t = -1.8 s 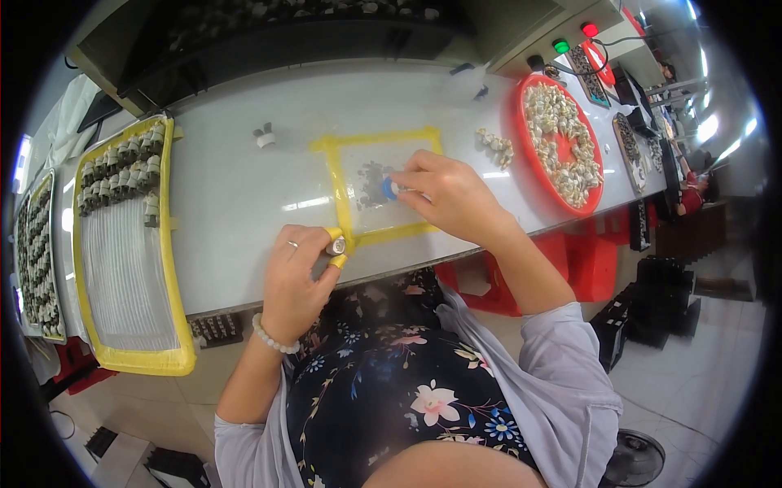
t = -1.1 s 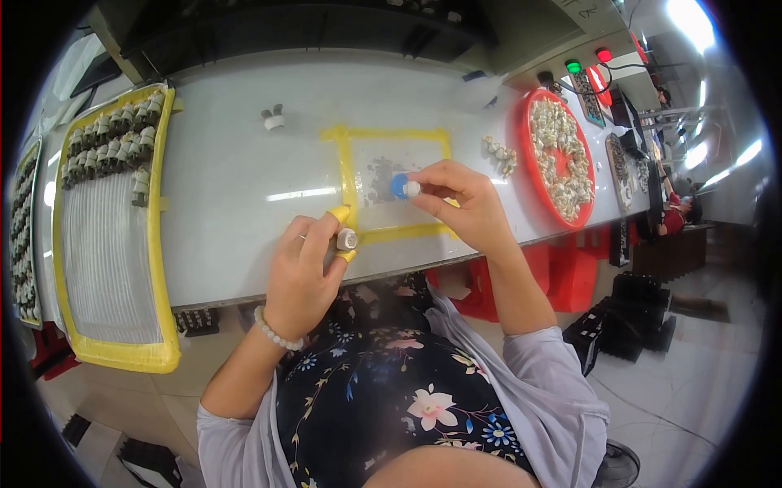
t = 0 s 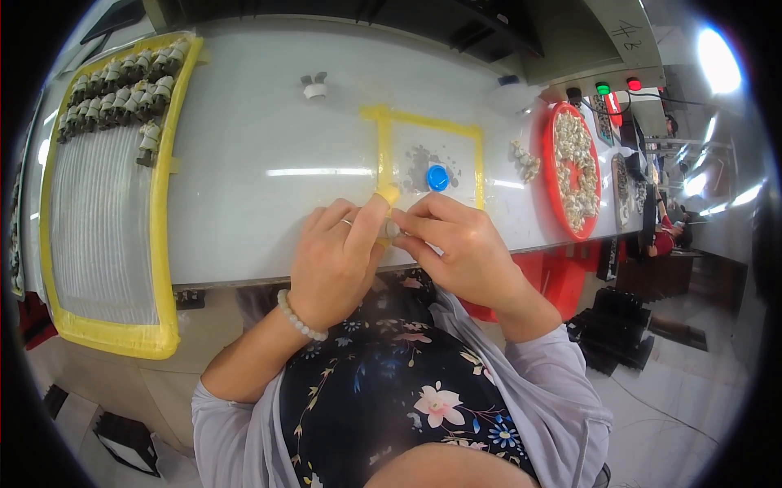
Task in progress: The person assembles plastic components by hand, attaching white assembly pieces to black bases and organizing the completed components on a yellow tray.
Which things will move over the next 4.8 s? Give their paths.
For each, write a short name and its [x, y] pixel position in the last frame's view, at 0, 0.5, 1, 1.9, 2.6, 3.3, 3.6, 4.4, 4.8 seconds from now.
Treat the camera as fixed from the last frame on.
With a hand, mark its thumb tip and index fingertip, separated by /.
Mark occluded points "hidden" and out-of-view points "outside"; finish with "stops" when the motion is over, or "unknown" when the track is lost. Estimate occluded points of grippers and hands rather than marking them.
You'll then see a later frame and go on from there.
black base with white collar: [384, 229] [372, 225] [375, 219] [131, 153] stops
white assembly piece: [393, 228] [380, 227] [394, 208] [136, 137] stops
black base with white collar: [314, 87] [314, 87] [314, 87] [314, 87] [334, 154] [356, 226] [356, 228] [372, 225] [371, 228]
white assembly piece: hidden hidden [533, 166] [487, 184] [480, 191] [439, 178] [439, 175] [390, 224] [382, 228]
left hand: [373, 238]/[385, 193] [368, 238]/[380, 201] [381, 231]/[373, 208] [129, 163]/[123, 133] [307, 115]/[320, 78] [352, 251]/[358, 222] [351, 237]/[357, 207] [357, 238]/[363, 189] [360, 239]/[367, 185]
right hand: [403, 244]/[396, 220] [395, 241]/[388, 222] [532, 178]/[536, 168] [489, 193]/[493, 178] [481, 202]/[486, 183] [444, 188]/[442, 172] [445, 185]/[444, 170] [400, 235]/[393, 213] [395, 240]/[384, 219]

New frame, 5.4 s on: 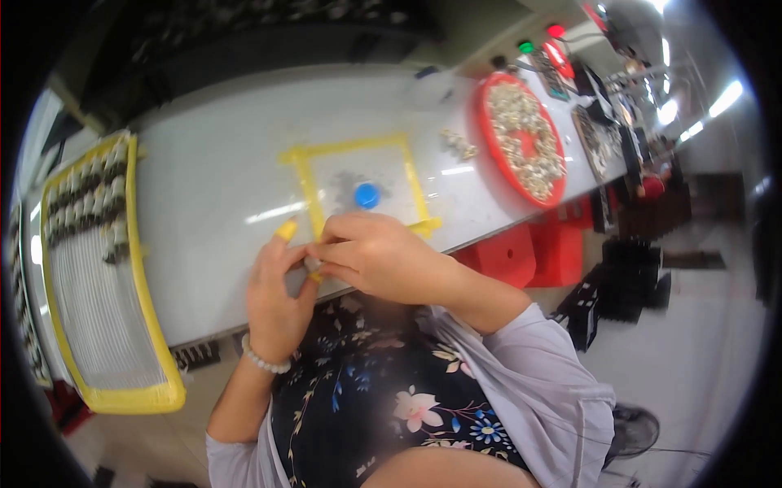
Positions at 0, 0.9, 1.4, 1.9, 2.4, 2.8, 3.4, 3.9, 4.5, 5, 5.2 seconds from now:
black base with white collar: [307, 262] [80, 296] [100, 257] hidden hidden hidden hidden hidden hidden hidden hidden
white assembly piece: [314, 262] [87, 273] [102, 238] hidden hidden hidden hidden hidden hidden hidden hidden
white assembly piece: hidden [464, 161] [456, 177] [444, 179] [454, 179] stops
left hand: [311, 271]/[295, 226] [92, 289]/[77, 271] [103, 271]/[94, 245] [103, 209]/[93, 160] [217, 23]/[191, 14] [258, 30]/[244, 12] [335, 35]/[333, 3] [312, 40]/[315, 13] [281, 20]/[269, 11] outside outside
right hand: [330, 272]/[321, 254] [466, 170]/[469, 155] [457, 183]/[459, 166] [448, 189]/[452, 167] [332, 26]/[335, 1] [259, 21]/outside [354, 28]/[350, 21] [473, 160]/[472, 143] [423, 170]/[443, 139] [504, 133]/[524, 109] [482, 113]/[502, 93]

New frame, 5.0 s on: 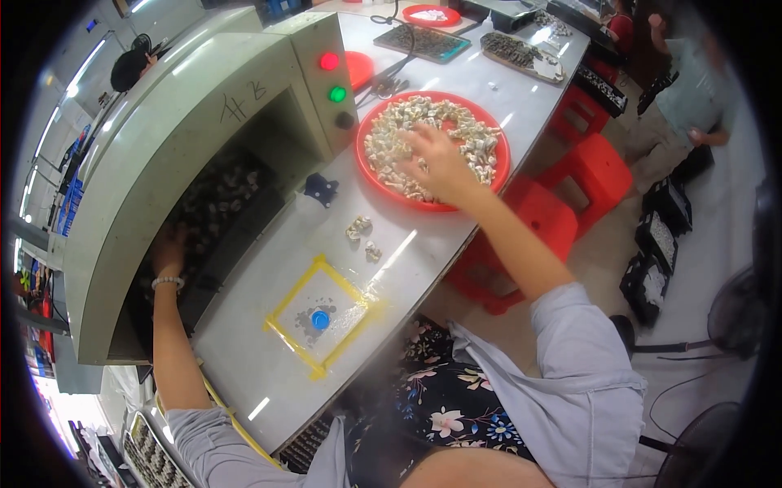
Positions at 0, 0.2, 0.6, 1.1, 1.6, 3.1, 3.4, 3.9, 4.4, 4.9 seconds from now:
white assembly piece: hidden hidden hidden hidden hidden [338, 312] [327, 314] [330, 313] [327, 310] [326, 339]
left hand: [182, 228]/[172, 231] [179, 253]/[166, 253] [275, 360]/[264, 363] [285, 360]/[261, 354] [292, 356]/[278, 343] [323, 390]/[311, 378] [321, 392]/[312, 381] [326, 388]/[310, 373] [328, 386]/[312, 373] [326, 381]/[297, 369]
right hand: [396, 172]/[392, 136] [383, 159]/[387, 122] [396, 159]/[400, 140] [409, 140]/[410, 127] [359, 234]/[355, 217] [346, 315]/[332, 306] [337, 318]/[323, 311] [340, 316]/[332, 311] [335, 314]/[322, 305] [335, 344]/[319, 335]

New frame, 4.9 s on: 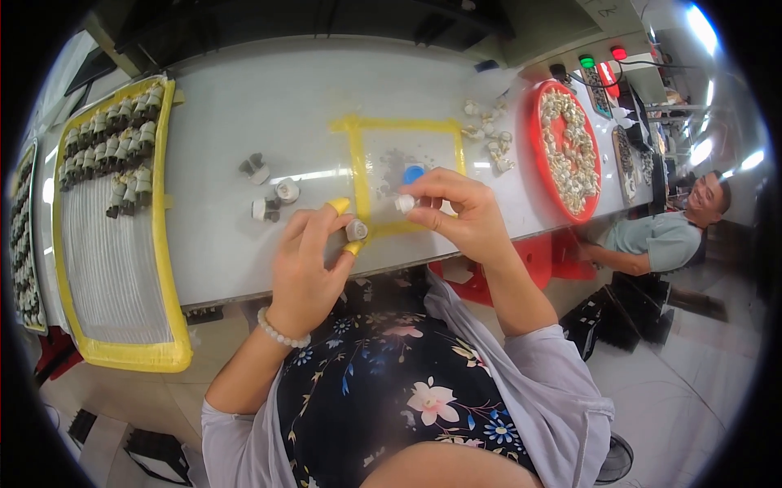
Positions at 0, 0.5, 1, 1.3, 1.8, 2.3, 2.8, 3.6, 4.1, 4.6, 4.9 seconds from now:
black base with white collar: [354, 229] [356, 231] [357, 232] [352, 228] [300, 253] [100, 208] stops
white assembly piece: [406, 203] [370, 229] [366, 230] [359, 229] [326, 244] [109, 188] hidden hidden hidden hidden hidden
black base with white collar: [265, 210] [265, 210] [265, 210] [265, 210] [265, 210] [265, 210] [266, 210] [289, 246] [316, 245] [342, 244] [347, 245]
white assembly piece: hidden hidden hidden hidden [508, 163] [490, 168] [440, 173] [419, 179] [428, 175] [409, 203] [363, 245]
left hand: [342, 247]/[337, 208] [353, 247]/[339, 204] [355, 248]/[349, 204] [348, 243]/[342, 206] [293, 266]/[281, 231] [106, 215]/[97, 191] [253, 244]/[255, 208] [283, 258]/[284, 231] [336, 262]/[341, 245] [340, 260]/[340, 218] [344, 256]/[345, 209]
right hand: [410, 217]/[402, 193] [383, 241]/[373, 220] [380, 241]/[370, 222] [369, 241]/[367, 224] [509, 175]/[510, 159] [492, 178]/[494, 160] [447, 184]/[446, 162] [428, 186]/[424, 176] [431, 186]/[428, 166] [414, 216]/[404, 191] [377, 254]/[364, 233]

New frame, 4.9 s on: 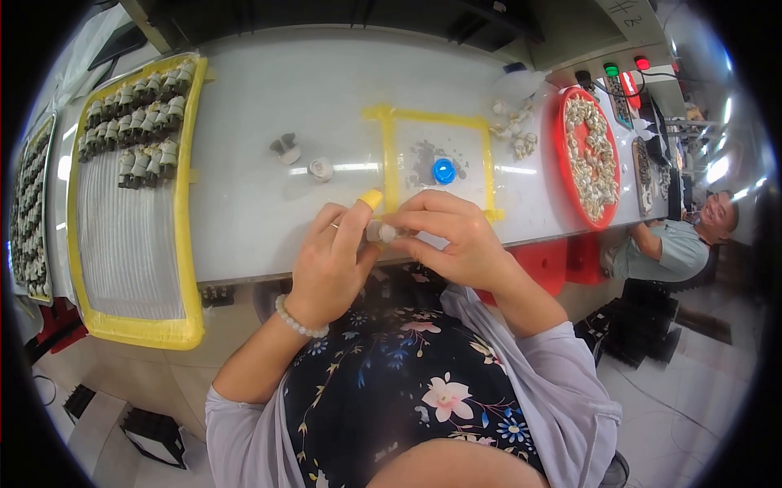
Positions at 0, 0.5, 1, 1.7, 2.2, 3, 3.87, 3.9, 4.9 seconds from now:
black base with white collar: [373, 231] [379, 231] [369, 228] [107, 222] [119, 177] [113, 180] stops
white assembly piece: [389, 232] [389, 231] [377, 231] [118, 202] [121, 160] hidden hidden hidden hidden
black base with white collar: [320, 170] [320, 170] [320, 170] [320, 170] [320, 170] [335, 192] [363, 219] [363, 220] [389, 226]
white assembly piece: hidden hidden hidden [520, 152] [499, 164] [448, 171] [451, 169] [453, 170] [401, 226]
left hand: [368, 243]/[373, 195] [375, 241]/[375, 196] [372, 241]/[373, 201] [124, 222]/[107, 201] [119, 195]/[114, 163] [327, 207]/[331, 182] [350, 237]/[363, 205] [351, 238]/[363, 206] [370, 241]/[378, 187]
right hand: [401, 242]/[391, 220] [402, 242]/[390, 221] [394, 240]/[386, 222] [518, 158]/[520, 143] [507, 175]/[505, 155] [456, 180]/[452, 162] [459, 181]/[452, 164] [460, 181]/[454, 163] [417, 236]/[401, 214]

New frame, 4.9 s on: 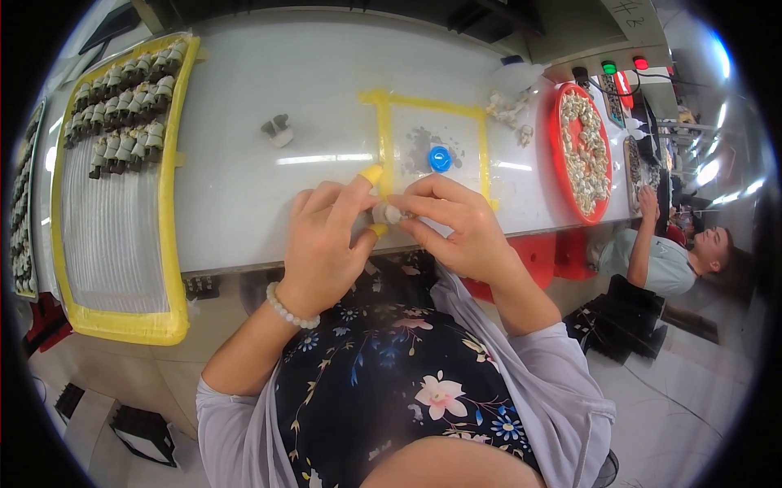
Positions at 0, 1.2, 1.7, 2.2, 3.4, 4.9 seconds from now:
black base with white collar: [382, 213] [211, 217] [63, 189] [89, 162] stops
white assembly piece: [395, 213] [235, 203] [90, 163] hidden hidden hidden
black base with white collar: [277, 131] [277, 131] [277, 131] [277, 131] [277, 131] [332, 166]
translucent glue squeeze bottle: [517, 76] [517, 76] [540, 112] [480, 180] [472, 174] [465, 43]
left hand: [362, 230]/[372, 173] [228, 227]/[212, 190] [87, 180]/[75, 167] [86, 184]/[79, 162] [248, 219]/[239, 172] [317, 180]/[322, 153]
right hand: [411, 225]/[395, 202] [510, 87]/[526, 72] [539, 111]/[533, 98] [470, 193]/[475, 171] [474, 191]/[481, 172] [494, 118]/[492, 98]

